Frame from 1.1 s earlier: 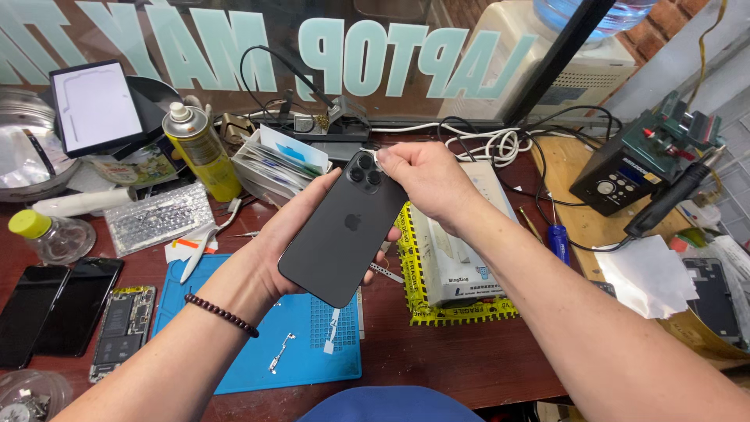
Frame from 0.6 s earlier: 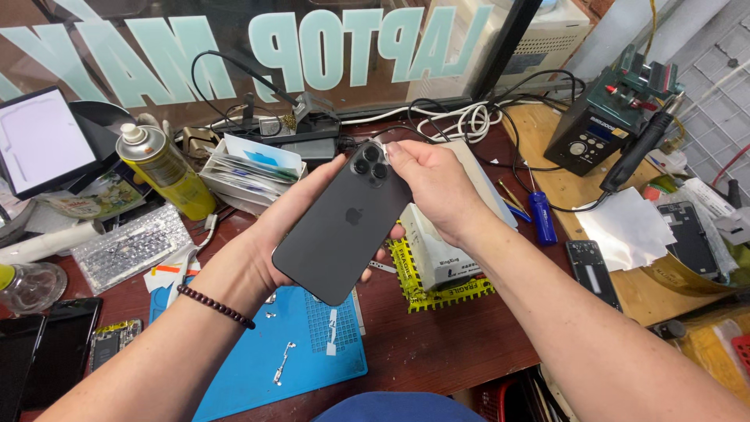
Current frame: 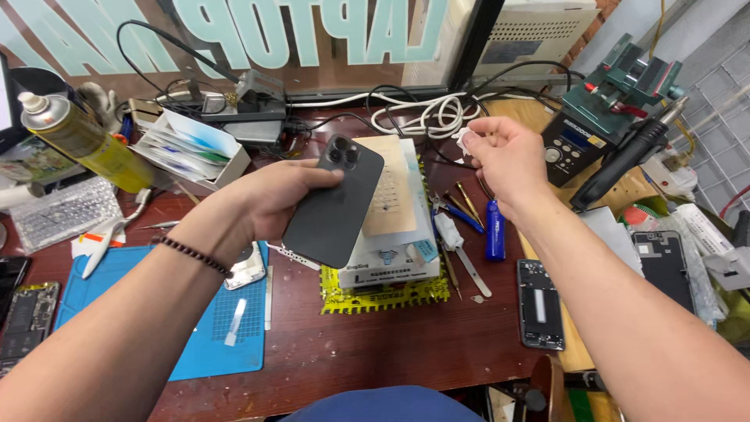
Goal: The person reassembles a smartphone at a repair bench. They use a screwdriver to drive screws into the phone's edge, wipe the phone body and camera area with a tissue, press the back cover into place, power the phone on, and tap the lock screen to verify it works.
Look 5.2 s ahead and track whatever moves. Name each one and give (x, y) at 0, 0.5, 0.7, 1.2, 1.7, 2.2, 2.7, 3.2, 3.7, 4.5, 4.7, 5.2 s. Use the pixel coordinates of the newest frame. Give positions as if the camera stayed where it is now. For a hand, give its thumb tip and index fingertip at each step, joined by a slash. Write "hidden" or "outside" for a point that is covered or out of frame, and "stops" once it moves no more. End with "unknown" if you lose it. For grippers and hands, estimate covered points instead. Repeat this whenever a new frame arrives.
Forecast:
dark gray iPhone: (334, 202) (377, 192) (371, 193) (363, 197) (365, 189) (367, 188) (372, 186) (368, 192) (364, 196) (382, 183) (372, 196) (389, 132)
small white tissue: (465, 141) (405, 147) (389, 157) (358, 167) (382, 165) (394, 168) (389, 146) (353, 169) (348, 183) (385, 123) (394, 107) (418, 67)
left hand: (334, 168)/(352, 179) (380, 183)/(371, 159) (357, 183)/(339, 152) (328, 216)/(336, 215) (337, 198)/(346, 207) (355, 224)/(335, 198) (357, 213)/(334, 199) (354, 191)/(341, 186) (360, 194)/(341, 196) (365, 198)/(360, 197) (369, 202)/(360, 198) (376, 173)/(373, 170)
right hand: (466, 139)/(468, 134) (413, 154)/(411, 145) (392, 157)/(392, 150) (355, 164)/(353, 162) (381, 170)/(380, 168) (401, 170)/(399, 169) (392, 144)/(390, 140) (371, 171)/(364, 164) (370, 184)/(352, 175) (399, 151)/(391, 141) (391, 182)/(368, 172) (433, 78)/(417, 66)

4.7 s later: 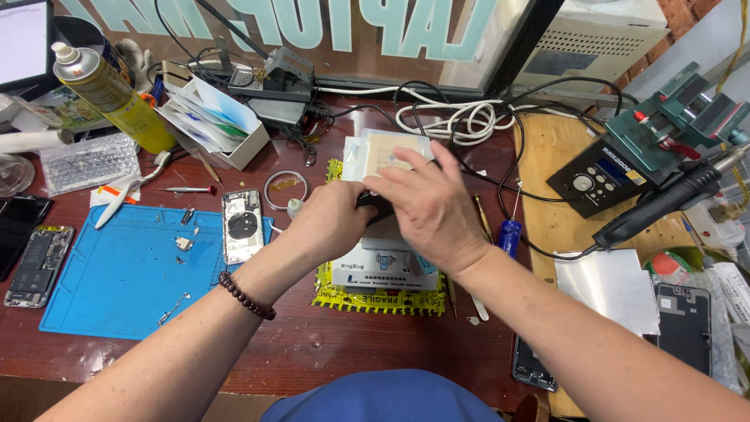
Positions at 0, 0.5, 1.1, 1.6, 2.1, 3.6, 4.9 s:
dark gray iPhone: (377, 205) (404, 141) (376, 156) (385, 149) (376, 155) (387, 158) (376, 182)
small white tissue: (410, 120) (443, 80) (360, 104) (388, 85) (408, 145) (442, 125) (480, 226)
left hand: (372, 211)/(364, 205) (384, 183)/(382, 179) (402, 137)/(406, 124) (396, 133)/(389, 116) (363, 163)/(355, 158) (365, 160)/(370, 151) (363, 189)/(343, 173)
right hand: (394, 198)/(372, 184) (457, 95)/(442, 78) (384, 106)/(368, 93) (407, 91)/(393, 74) (405, 147)/(397, 133) (446, 119)/(443, 110) (477, 207)/(466, 199)

